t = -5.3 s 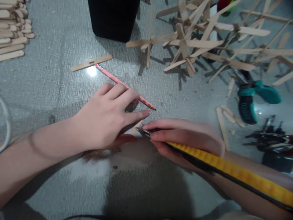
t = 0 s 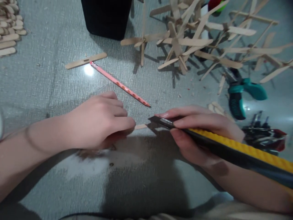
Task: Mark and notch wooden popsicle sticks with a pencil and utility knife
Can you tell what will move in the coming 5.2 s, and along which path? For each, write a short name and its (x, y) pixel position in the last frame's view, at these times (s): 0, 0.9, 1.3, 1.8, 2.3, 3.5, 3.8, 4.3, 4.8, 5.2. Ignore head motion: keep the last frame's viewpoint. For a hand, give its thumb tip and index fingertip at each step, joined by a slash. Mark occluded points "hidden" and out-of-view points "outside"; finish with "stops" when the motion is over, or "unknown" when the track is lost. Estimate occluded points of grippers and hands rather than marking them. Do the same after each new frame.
yellow and black utility knife: (224, 149) (210, 160) (208, 160) (199, 169) (201, 170) (226, 156) (220, 156) (213, 154) (213, 157) (210, 159)
left hand: (128, 128)/(128, 131) (129, 140)/(146, 118) (127, 138)/(144, 117) (128, 138)/(147, 116) (127, 138)/(147, 116) (128, 121)/(127, 122) (128, 119)/(129, 122) (127, 117)/(127, 122) (128, 124)/(118, 128) (124, 121)/(119, 129)
right hand: (168, 131)/(172, 128) (150, 139)/(145, 140) (149, 137)/(142, 140) (142, 141)/(139, 141) (148, 143)/(142, 141) (165, 134)/(165, 138) (154, 133)/(150, 135) (150, 132)/(145, 135) (149, 134)/(144, 134) (149, 134)/(143, 135)

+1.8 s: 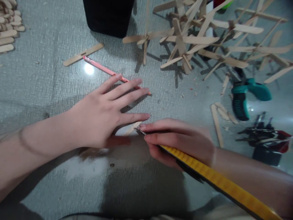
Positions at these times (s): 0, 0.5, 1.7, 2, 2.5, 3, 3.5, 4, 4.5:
yellow and black utility knife: (204, 172) (206, 173) (233, 160) (226, 158) (219, 157) (218, 160) (215, 162) (213, 164) (212, 175)
left hand: (129, 138)/(148, 116) (127, 138)/(148, 116) (130, 122)/(128, 122) (129, 119)/(131, 123) (128, 117)/(128, 122) (129, 124)/(119, 128) (125, 122)/(119, 129) (123, 124)/(119, 131) (121, 125)/(115, 132)
right hand: (144, 142)/(141, 142) (150, 144)/(144, 142) (167, 135)/(168, 140) (156, 134)/(152, 136) (152, 133)/(148, 136) (151, 134)/(146, 135) (150, 135)/(145, 136) (150, 136)/(144, 137) (151, 138)/(153, 156)

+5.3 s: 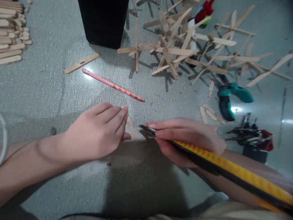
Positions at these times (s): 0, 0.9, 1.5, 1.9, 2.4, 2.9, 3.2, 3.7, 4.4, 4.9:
yellow and black utility knife: (215, 166) (198, 152) (193, 161) (190, 170) (197, 162) (195, 161) (195, 161) (196, 162) (192, 169) (195, 160)
wooden popsicle stick: (130, 123) (128, 132) stops
left hand: (130, 133)/(127, 120) (121, 144)/(142, 118) (122, 142)/(142, 119) (125, 139)/(141, 118) (123, 133)/(141, 118) (123, 136)/(141, 118) stops
right hand: (154, 140)/(153, 139) (145, 137)/(141, 141) (144, 144)/(138, 145) (135, 141)/(149, 151) (144, 141)/(140, 143) (146, 143)/(139, 142) (146, 142)/(138, 144) (146, 142)/(139, 143) (145, 145)/(138, 144) (147, 141)/(141, 143)

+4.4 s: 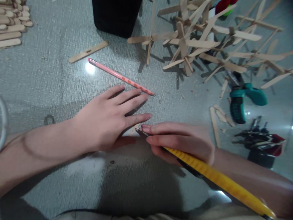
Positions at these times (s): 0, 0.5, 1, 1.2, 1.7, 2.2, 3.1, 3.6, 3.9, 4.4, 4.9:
yellow and black utility knife: (206, 172) (211, 163) (204, 173) (205, 173) (211, 161) (206, 172) (207, 170) (206, 173) (210, 169) (217, 161) (210, 162)
right hand: (151, 144)/(145, 142) (154, 140)/(149, 142) (151, 144)/(143, 140) (150, 144)/(144, 145) (154, 140)/(148, 142) (151, 144)/(143, 145) (151, 141)/(144, 143) (145, 139)/(143, 144) unknown

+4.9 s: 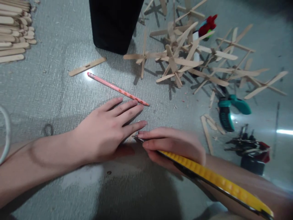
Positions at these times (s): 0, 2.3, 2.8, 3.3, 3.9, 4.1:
yellow and black utility knife: (202, 174) hidden (196, 184) (198, 183) (208, 175) (211, 175)
left hand: (128, 143)/(144, 124) (129, 141)/(144, 123) (129, 141)/(144, 124) (130, 139)/(144, 123) (129, 142)/(144, 124) (132, 140)/(138, 126)

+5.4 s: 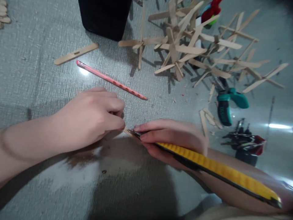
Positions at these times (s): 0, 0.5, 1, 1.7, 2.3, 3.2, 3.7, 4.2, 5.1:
yellow and black utility knife: (204, 164) (199, 171) (195, 178) (205, 167) (205, 167) (203, 168) (198, 178) (204, 171) (196, 179)
left hand: (119, 118)/(119, 131) (121, 128)/(116, 134) (106, 143)/(102, 149) (121, 147)/(125, 130) (120, 145)/(122, 132) (122, 143)/(125, 130) (121, 143)/(125, 128) (122, 144)/(124, 128) (124, 144)/(124, 126)
right hand: (145, 143)/(139, 148) (143, 146)/(137, 147) (143, 151)/(136, 148) (144, 144)/(141, 147) (146, 145)/(140, 146) (145, 145)/(139, 147) (142, 150)/(138, 150) (146, 147)/(141, 149) (146, 149)/(140, 150)

